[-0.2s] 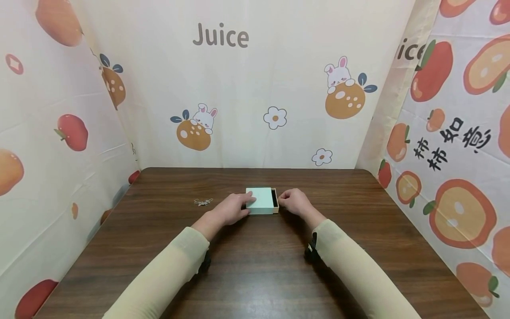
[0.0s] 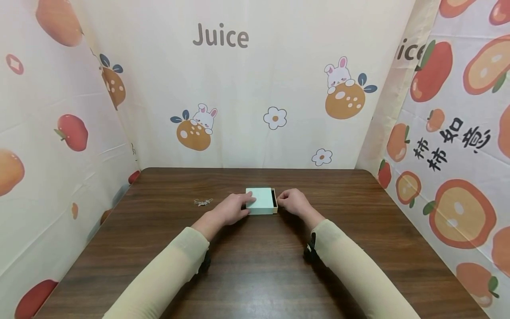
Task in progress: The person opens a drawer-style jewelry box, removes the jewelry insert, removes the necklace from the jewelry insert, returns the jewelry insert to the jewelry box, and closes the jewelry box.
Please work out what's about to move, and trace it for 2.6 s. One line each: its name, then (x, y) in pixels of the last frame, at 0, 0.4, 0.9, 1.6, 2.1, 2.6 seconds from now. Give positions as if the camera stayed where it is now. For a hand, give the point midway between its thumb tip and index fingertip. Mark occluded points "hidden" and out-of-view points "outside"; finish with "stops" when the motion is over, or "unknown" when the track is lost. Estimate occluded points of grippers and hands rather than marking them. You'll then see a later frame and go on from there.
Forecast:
mint green jewelry box: (260, 200) (259, 200) (259, 200) (259, 200) (259, 199) (254, 190)
left hand: (253, 206) (253, 205) (253, 205) (253, 207) (270, 216) (267, 207)

